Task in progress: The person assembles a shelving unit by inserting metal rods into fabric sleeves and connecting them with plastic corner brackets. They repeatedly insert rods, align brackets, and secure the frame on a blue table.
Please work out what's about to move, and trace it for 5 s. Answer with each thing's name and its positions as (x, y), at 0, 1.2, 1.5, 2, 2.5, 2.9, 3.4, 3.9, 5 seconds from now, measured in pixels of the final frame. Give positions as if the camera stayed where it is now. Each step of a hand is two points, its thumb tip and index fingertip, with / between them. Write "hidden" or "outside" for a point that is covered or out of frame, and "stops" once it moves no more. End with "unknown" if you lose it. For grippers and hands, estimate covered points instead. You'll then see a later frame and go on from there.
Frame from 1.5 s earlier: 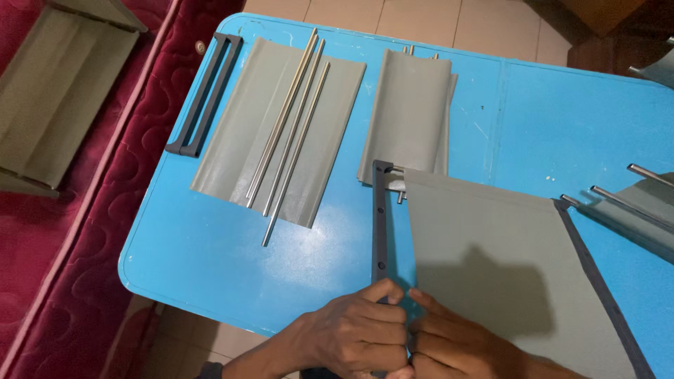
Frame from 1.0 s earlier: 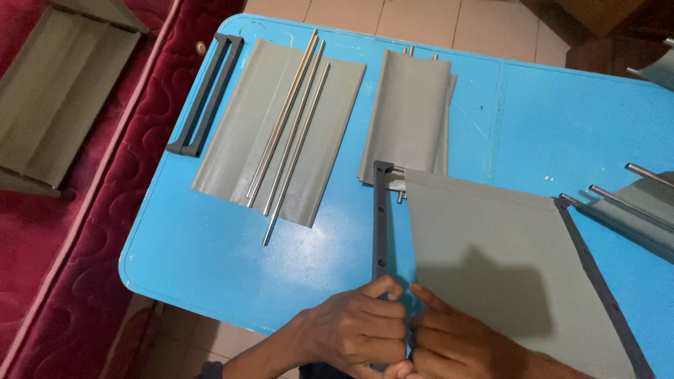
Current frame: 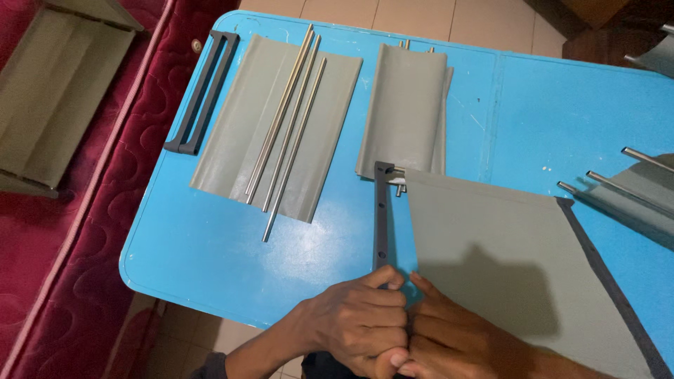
gray fabric panel: (508, 279) (473, 264) (470, 267) (473, 271) (476, 265) (482, 271) (468, 290) (454, 296) (434, 302)
dark plastic bracket: (381, 240) (366, 230) (371, 231) (366, 240) (363, 239) (346, 251) (334, 248) (333, 254) (316, 261)
dark plastic bracket: (608, 284) (563, 284) (560, 285) (569, 281) (579, 279) (606, 289) (602, 279) (602, 306) (589, 318)
metal rod: (477, 185) (482, 184) (483, 185) (491, 188) (496, 185) (509, 192) (502, 212) (500, 230) (491, 249)
metal rod: hidden (460, 342) (454, 343) (447, 340) (450, 336) (422, 329) (375, 326) (332, 324) (313, 328)
left hand: (406, 348)/(376, 339) (366, 317)/(366, 312) (356, 269)/(358, 273) (393, 177)/(382, 169) (391, 176)/(379, 142) (389, 156)/(386, 151) (392, 166)/(389, 159) (390, 167)/(390, 188) (392, 187)/(389, 192)
right hand: (405, 362)/(412, 357) (366, 327)/(377, 314) (368, 319)/(374, 306) (420, 191)/(424, 183) (404, 162)/(407, 160) (402, 163)/(404, 165) (401, 171)/(395, 174) (395, 191)/(399, 181) (399, 199)/(389, 185)

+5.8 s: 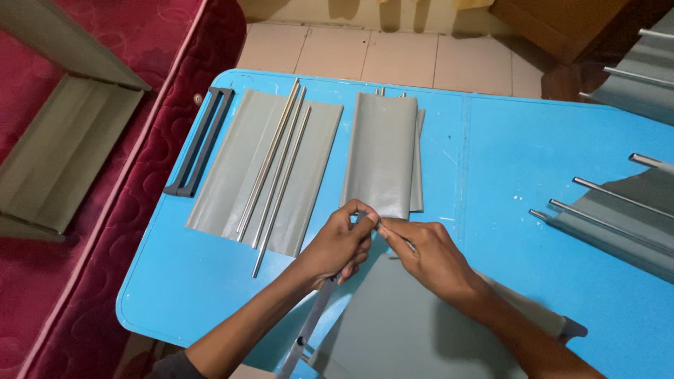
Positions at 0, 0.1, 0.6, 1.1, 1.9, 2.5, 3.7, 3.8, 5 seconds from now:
gray fabric panel: (427, 332) (427, 329) (433, 334) (426, 329) (453, 316) (453, 292) (463, 260) (454, 261) (477, 330)
dark plastic bracket: (321, 298) (318, 298) (307, 282) (310, 295) (323, 297) (330, 290) stops
dark plastic bracket: (569, 333) (569, 332) (574, 336) (567, 326) (548, 371) (520, 367) (387, 324) (376, 317) (389, 319)
metal rod: (474, 274) (475, 274) (476, 279) (476, 269) (518, 255) (535, 243) (541, 319) (525, 327) hidden
metal rod: (321, 367) (322, 364) (330, 367) (332, 371) (382, 359) (377, 328) (403, 187) (409, 184) (495, 247)
left hand: (378, 213)/(376, 225) (378, 220)/(375, 226) (327, 178)/(325, 187) (354, 217)/(352, 217) (373, 240)/(369, 218) (337, 266)/(328, 230) (328, 268)/(333, 255) (323, 248)/(334, 244) (384, 226)/(394, 240)
right hand: (381, 232)/(376, 225) (381, 234)/(375, 224) (389, 238)/(383, 231) (397, 223)/(393, 222) (450, 204)/(442, 195) (481, 176)/(469, 170) (622, 259)/(605, 252) (606, 279)/(592, 277) (440, 255)/(437, 236)

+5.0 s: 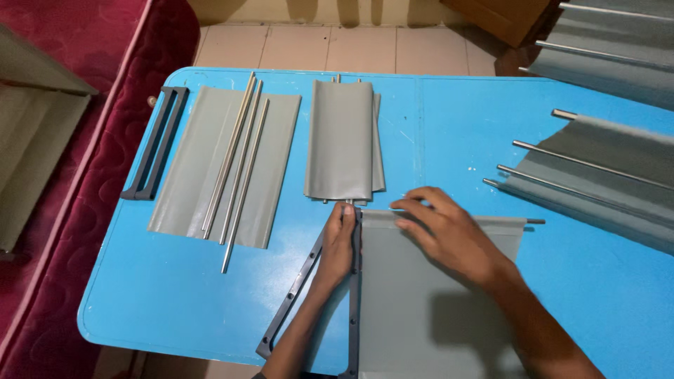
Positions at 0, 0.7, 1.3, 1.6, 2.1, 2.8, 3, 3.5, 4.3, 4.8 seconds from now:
gray fabric panel: (437, 297) (437, 289) (432, 289) (437, 290) (444, 290) (459, 295) (468, 295) (481, 287) (482, 278) (483, 272)
dark plastic bracket: (355, 295) (354, 292) (351, 291) (355, 291) (364, 290) (374, 281) (384, 275) (405, 255) (409, 243) (409, 231)
metal rod: hidden hidden hidden hidden hidden hidden hidden (465, 366) (471, 355) (483, 344)
metal rod: (451, 218) (454, 226) (451, 228) (454, 228) (456, 227) (472, 225) (485, 226) (512, 219) (513, 211) (512, 196)
left hand: (346, 205)/(358, 220) (363, 209)/(363, 219) (359, 207)/(363, 219) (361, 206)/(366, 214) (377, 236)/(352, 208) (386, 292)/(367, 274) (389, 296)/(372, 290) (400, 271)/(395, 268) (408, 274)/(403, 252) (411, 257)/(402, 237)
right hand: (398, 227)/(395, 210) (368, 219)/(367, 214) (368, 217)/(366, 210) (372, 218)/(371, 214) (379, 222)/(382, 216) (393, 210)/(389, 203) (406, 203)/(401, 195) (439, 192)/(434, 185) (416, 310)/(412, 295) (388, 325)/(400, 301)

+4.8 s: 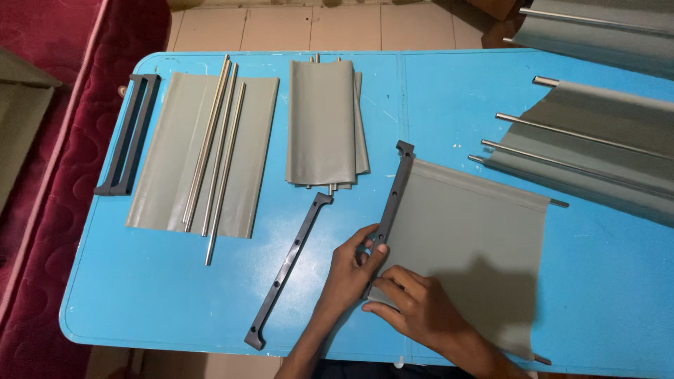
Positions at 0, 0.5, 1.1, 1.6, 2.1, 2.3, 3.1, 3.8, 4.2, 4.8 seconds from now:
gray fabric panel: (460, 258) (460, 253) (458, 243) (460, 250) (457, 249) (456, 249) (458, 251) (455, 254) (457, 259) (465, 255)
dark plastic bracket: (386, 219) (384, 216) (381, 208) (385, 210) (382, 203) (382, 201) (367, 189) (348, 199) (277, 193) (33, 207)
metal rod: (458, 330) (458, 323) (460, 316) (463, 319) (462, 312) (462, 310) (463, 300) (458, 302) (404, 284) (242, 237)
metal rod: (488, 182) (480, 177) (472, 173) (464, 179) (460, 188) stops
left hand: (388, 245)/(381, 224) (384, 242)/(376, 225) (381, 239)/(374, 221) (391, 256)/(379, 231) (381, 250)/(376, 231) (381, 247)/(378, 229) (371, 236)/(362, 215) (371, 267)/(350, 233) (317, 247)/(291, 222) (128, 229)/(85, 221)
right hand: (366, 314)/(378, 289) (370, 307)/(378, 293) (369, 309)/(376, 291) (378, 306)/(381, 298) (373, 305)/(379, 297) (374, 303)/(379, 298) (374, 292)/(380, 287) (377, 281)/(379, 267) (383, 288)/(384, 273) (396, 288)/(395, 273)

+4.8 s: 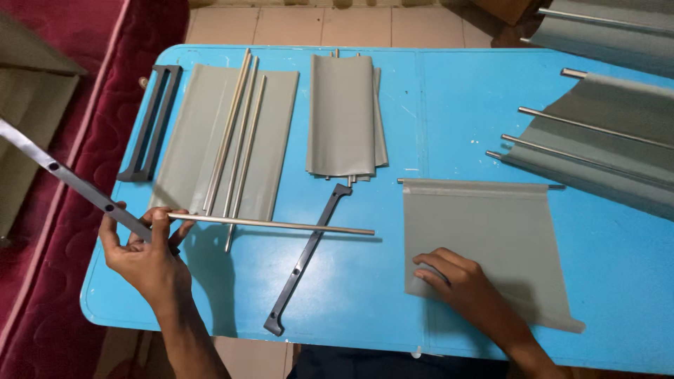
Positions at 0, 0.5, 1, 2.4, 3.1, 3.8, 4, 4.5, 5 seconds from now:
gray fabric panel: (484, 249) (461, 264) (450, 261) (450, 261) (450, 261) (452, 262) (456, 263) (468, 271) (472, 263)
dark plastic bracket: (76, 184) (229, 162) (365, 179) (453, 269) (472, 261) stops
metal rod: (269, 223) (387, 241) (474, 286) (465, 252) (468, 244) stops
metal rod: (480, 184) (480, 184) (480, 184) (480, 184) (480, 184) (480, 184) (475, 184) (482, 192) (443, 155)
left hand: (162, 210)/(121, 201) (282, 207)/(259, 187) (395, 239)/(377, 211) (403, 275)/(405, 257) (394, 210)/(411, 194) (399, 157)/(400, 158) (393, 159)/(397, 156) (412, 157)/(414, 156) (371, 95)/(378, 94)
right hand: (419, 278)/(418, 264) (383, 302)/(387, 272) (453, 289)/(451, 269) (457, 289)/(455, 268) (456, 207)/(458, 195) (436, 175)/(437, 166) (442, 176)/(443, 168) (461, 184)/(464, 175) (475, 179)/(480, 171)

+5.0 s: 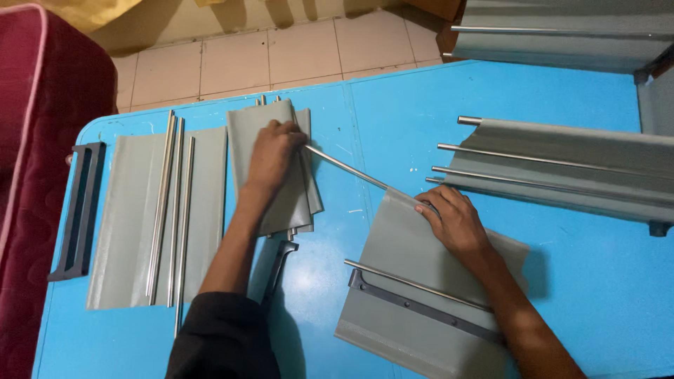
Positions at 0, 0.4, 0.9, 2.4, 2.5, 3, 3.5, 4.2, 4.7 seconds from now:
gray fabric panel: (434, 293) (437, 293) (418, 283) (419, 290) (419, 290) (419, 290) (419, 290) (404, 287) (401, 284)
dark plastic bracket: (268, 300) (268, 300) (268, 300) (283, 308) (277, 310) (396, 236) (424, 242) (410, 229) (403, 234)
dark plastic bracket: (430, 312) (430, 312) (430, 312) (430, 312) (430, 312) (430, 312) (430, 312) (400, 314) (394, 315)
metal rod: (425, 287) (425, 287) (425, 287) (425, 287) (425, 287) (425, 287) (425, 287) (404, 291) (397, 291)
metal rod: (384, 186) (292, 150) (371, 222) (441, 270) (440, 270) (431, 270) (431, 270) (416, 264) (409, 267)
left hand: (297, 144)/(305, 141) (204, 150)/(213, 146) (274, 199)/(286, 191) (284, 312)/(274, 295) (276, 313)/(269, 297) (396, 255)/(411, 240) (401, 263)/(409, 242) (356, 360)/(354, 342) (359, 340)/(357, 327)
right hand: (417, 209)/(420, 199) (415, 208)/(418, 198) (391, 199)/(390, 189) (402, 269)/(401, 255) (401, 269)/(400, 255) (443, 263)/(438, 242) (467, 265)/(469, 248) (444, 238)/(443, 229) (444, 245)/(436, 234)

